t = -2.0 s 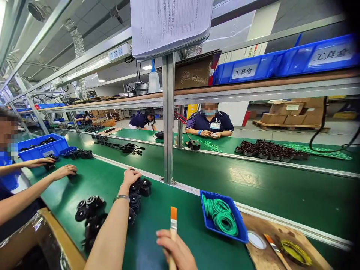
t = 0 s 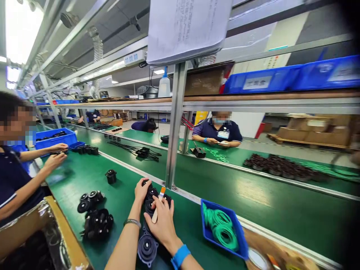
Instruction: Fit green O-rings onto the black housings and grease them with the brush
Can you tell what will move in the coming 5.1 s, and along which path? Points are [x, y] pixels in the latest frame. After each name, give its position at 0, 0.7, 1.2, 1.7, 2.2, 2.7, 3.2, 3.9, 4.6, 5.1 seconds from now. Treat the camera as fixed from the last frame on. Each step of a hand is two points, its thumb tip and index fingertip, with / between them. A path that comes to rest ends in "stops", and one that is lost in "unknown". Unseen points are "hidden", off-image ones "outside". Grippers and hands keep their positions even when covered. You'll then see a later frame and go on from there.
wooden brush with orange bristles: [158, 206] outside [232, 224] outside outside outside outside outside outside outside
black round housing: [147, 248] outside outside outside outside outside outside outside stops
black round housing: [165, 202] [188, 219] stops
black round housing: [147, 189] [162, 197] stops
left hand: [150, 181]/[149, 179] outside/[164, 246] outside outside outside outside outside outside outside outside
right hand: [148, 214]/[150, 198] outside/[278, 264] [230, 230]/[233, 238] outside outside outside outside outside outside outside

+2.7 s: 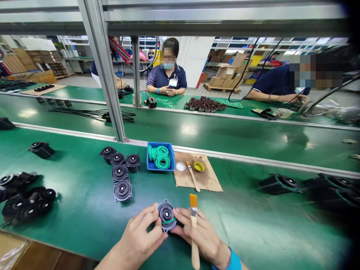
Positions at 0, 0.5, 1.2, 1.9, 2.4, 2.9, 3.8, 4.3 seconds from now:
wooden brush with orange bristles: [194, 231] [205, 232] [211, 162] [232, 171] [198, 212] [198, 205] [192, 216] [200, 225]
black round housing: [166, 214] [166, 215] [164, 212] [164, 211] [164, 211] [165, 214] [169, 228] [166, 219]
green O-ring: [168, 218] [167, 216] [165, 212] [165, 210] [165, 211] [166, 213] [171, 228] [169, 219]
left hand: [163, 229]/[163, 226] [161, 230]/[163, 224] [163, 222]/[158, 200] [164, 223]/[157, 198] [165, 224]/[157, 202] [164, 227]/[158, 203] [168, 238]/[171, 210] [168, 229]/[166, 206]
right hand: [182, 229]/[174, 228] [192, 224]/[187, 228] [210, 156]/[207, 165] [226, 168]/[218, 171] [195, 205]/[193, 217] [193, 199]/[193, 211] [189, 220]/[182, 230] [192, 229]/[184, 232]

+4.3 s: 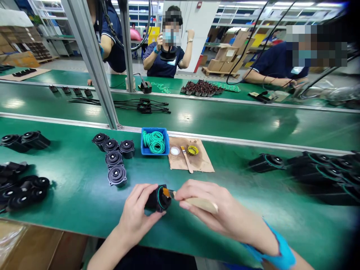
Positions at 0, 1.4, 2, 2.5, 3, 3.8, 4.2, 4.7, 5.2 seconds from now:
wooden brush with orange bristles: [190, 200] [234, 224] outside [309, 224] [262, 182] [207, 144] [205, 144] [207, 144] [212, 147]
black round housing: [159, 198] [162, 196] [218, 186] [258, 157] [256, 159] stops
black round housing: [117, 175] [117, 175] [117, 175] [117, 175] [115, 176] [160, 187] stops
green O-ring: [162, 198] [163, 195] [218, 184] [258, 153] [261, 156] stops
left hand: [161, 206]/[159, 187] [162, 208]/[155, 189] [212, 196]/[213, 179] [260, 171]/[248, 148] [118, 181]/[107, 160] [155, 185]/[158, 168] [154, 144]/[154, 141] [149, 140]/[149, 140] [151, 145]/[152, 145]
right hand: [182, 205]/[174, 208] [227, 224]/[210, 225] outside unknown

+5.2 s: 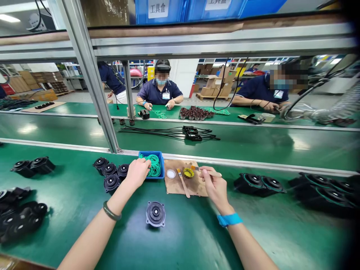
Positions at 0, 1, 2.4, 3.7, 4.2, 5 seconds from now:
wooden brush with orange bristles: [205, 171] [186, 207] [171, 237] [190, 217] [192, 210] [183, 227]
black round housing: [155, 214] [156, 214] [156, 212] [155, 213] [156, 219] [157, 230]
green O-ring: [146, 163] [154, 215] [154, 215] [154, 213] [157, 219] [159, 232]
left hand: [148, 168]/[149, 168] [152, 226]/[153, 218] [147, 228]/[157, 225] [157, 228]/[151, 201] [154, 234]/[152, 205] [146, 233]/[158, 215]
right hand: [204, 170]/[200, 178] [182, 206]/[173, 203] [167, 233]/[156, 230] [190, 210]/[182, 220] [189, 205]/[185, 223] [177, 231]/[169, 235]

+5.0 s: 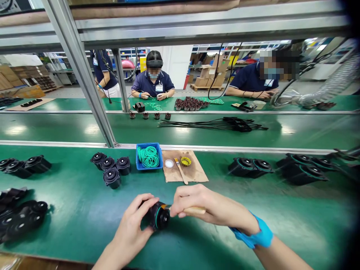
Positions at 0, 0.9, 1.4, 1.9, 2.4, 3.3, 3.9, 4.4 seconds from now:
wooden brush with orange bristles: [183, 210] [197, 223] [185, 238] [202, 238] [182, 234] [233, 217] [268, 206] [155, 157]
black round housing: [159, 215] [151, 208] [155, 210] [155, 211] [155, 210] [227, 161] [226, 165] [226, 165]
black round housing: [123, 165] [123, 165] [123, 165] [123, 165] [123, 165] [123, 165] [123, 166] [152, 202]
green O-ring: [161, 217] [156, 206] [157, 208] [158, 209] [158, 209] [230, 159] [229, 161] [229, 161]
left hand: [148, 220]/[159, 202] [153, 217]/[149, 198] [156, 221]/[151, 201] [157, 223]/[151, 201] [150, 216]/[151, 202] [240, 171]/[219, 153] [122, 173]/[126, 160] [150, 219]/[148, 188]
right hand: [178, 214]/[170, 219] [191, 227]/[181, 225] [181, 240]/[169, 240] [195, 239]/[184, 244] [175, 235]/[169, 238] unknown

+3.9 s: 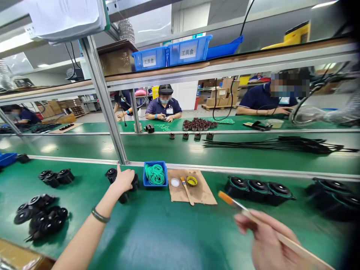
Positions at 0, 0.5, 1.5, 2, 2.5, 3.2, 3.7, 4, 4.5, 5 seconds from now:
wooden brush with orange bristles: [264, 227] [161, 174] [168, 175] [169, 207] [169, 205] [174, 233] [185, 226] [190, 223] [180, 220] [183, 216]
black round housing: [132, 181] [157, 220] [156, 219] [156, 218] [157, 218] [158, 218] [159, 221] [160, 222] stops
green O-ring: hidden [156, 176] [156, 185] [155, 215] [156, 217] [157, 219] [158, 219] [159, 220] stops
left hand: [131, 187]/[135, 176] [154, 236]/[154, 204] [153, 229]/[149, 206] [153, 230]/[152, 215] [153, 228]/[153, 217] [150, 228]/[156, 229] [158, 236]/[151, 210] [161, 234]/[156, 210] [160, 235]/[155, 210] [162, 237]/[155, 211]
right hand: [260, 225]/[251, 215] [157, 177]/[157, 179] [158, 178]/[163, 181] [157, 226]/[168, 219] [158, 226]/[167, 217] [167, 233]/[159, 231] [178, 229]/[173, 226] [194, 213]/[178, 211] [174, 215]/[176, 227] [175, 213]/[177, 226]

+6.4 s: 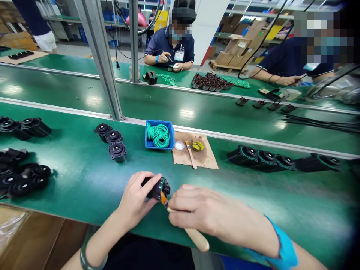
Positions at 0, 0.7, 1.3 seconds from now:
wooden brush with orange bristles: [183, 221] [194, 213] [354, 234]
black round housing: [158, 187] [161, 187] [177, 184]
green O-ring: [161, 187] [163, 185] [177, 182]
left hand: [153, 192]/[162, 175] [164, 199]/[156, 176] [182, 196]/[173, 172]
right hand: [175, 220]/[180, 229] [185, 211]/[176, 211] [334, 221]/[337, 223]

